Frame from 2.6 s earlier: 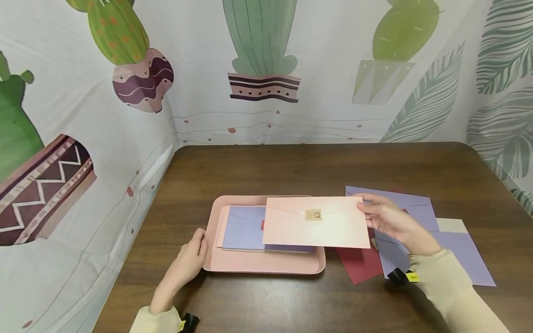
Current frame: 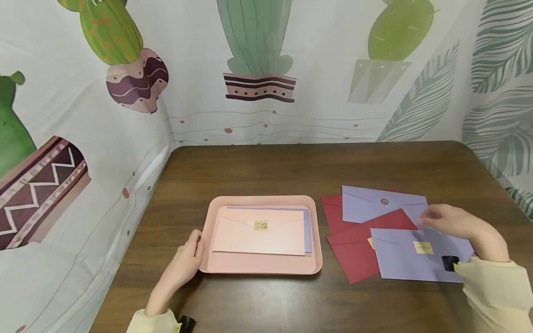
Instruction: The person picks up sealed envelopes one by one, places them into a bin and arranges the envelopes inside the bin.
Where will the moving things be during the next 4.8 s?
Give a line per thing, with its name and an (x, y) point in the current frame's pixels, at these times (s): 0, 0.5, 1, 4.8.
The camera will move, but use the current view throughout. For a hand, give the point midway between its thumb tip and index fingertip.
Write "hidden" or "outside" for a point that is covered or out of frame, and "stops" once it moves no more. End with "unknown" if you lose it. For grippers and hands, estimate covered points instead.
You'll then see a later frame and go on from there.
right hand: (413, 220) (441, 242) (443, 243) unknown

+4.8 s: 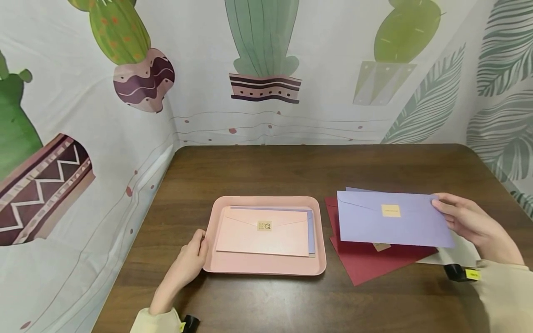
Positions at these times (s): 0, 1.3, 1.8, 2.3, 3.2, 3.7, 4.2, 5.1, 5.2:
lavender envelope with square gold sticker: hidden (358, 216) (349, 217) (336, 219) (315, 223) (299, 227) (290, 222) (270, 225) (269, 225)

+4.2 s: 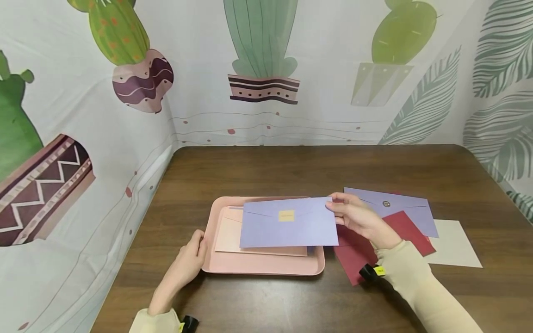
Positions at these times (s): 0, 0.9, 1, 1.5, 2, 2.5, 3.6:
lavender envelope with square gold sticker: (289, 222) (268, 225) (267, 224) (266, 229) stops
red envelope with square gold sticker: (366, 252) (366, 252) (366, 252) (366, 252) (366, 252) (382, 248) (378, 251)
right hand: (319, 204) (301, 210) (301, 209) (324, 196) (380, 201) (389, 208) (384, 225)

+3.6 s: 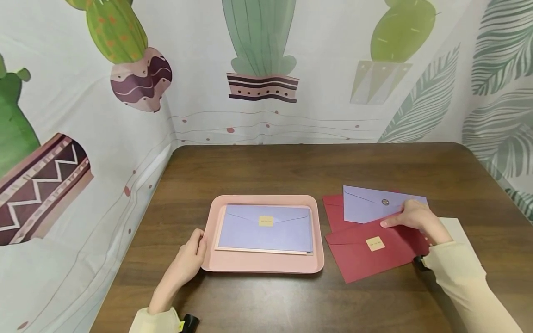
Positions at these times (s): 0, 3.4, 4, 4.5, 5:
red envelope with square gold sticker: (378, 248) hidden (366, 217) (362, 215) (357, 214)

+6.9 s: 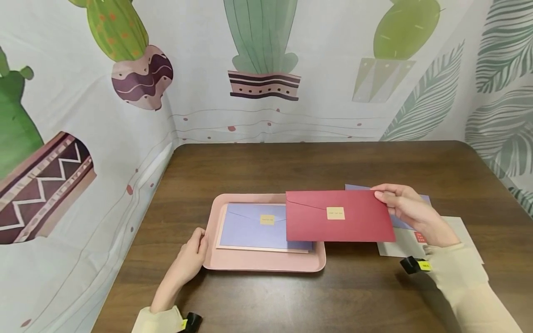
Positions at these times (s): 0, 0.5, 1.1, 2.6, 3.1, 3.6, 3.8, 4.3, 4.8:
red envelope with square gold sticker: (339, 216) (331, 217) (324, 219) (308, 223) (298, 225) (292, 225) (289, 226) (284, 227) (277, 228)
right hand: (365, 193) (356, 194) (348, 194) (332, 197) (321, 200) (315, 200) (312, 201) (309, 203) (305, 206)

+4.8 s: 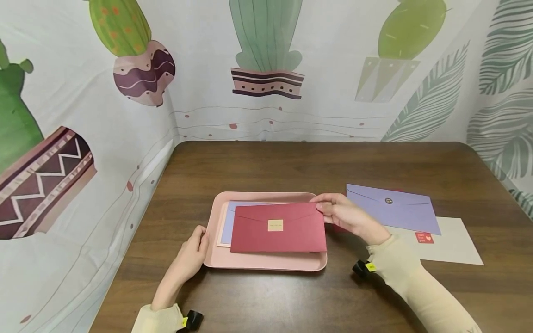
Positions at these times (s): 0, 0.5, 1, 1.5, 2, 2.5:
red envelope with square gold sticker: (278, 228) (269, 224) (267, 224) (266, 224) (261, 230) (261, 230)
right hand: (306, 205) (299, 203) (296, 203) (299, 199) (311, 192) (351, 189)

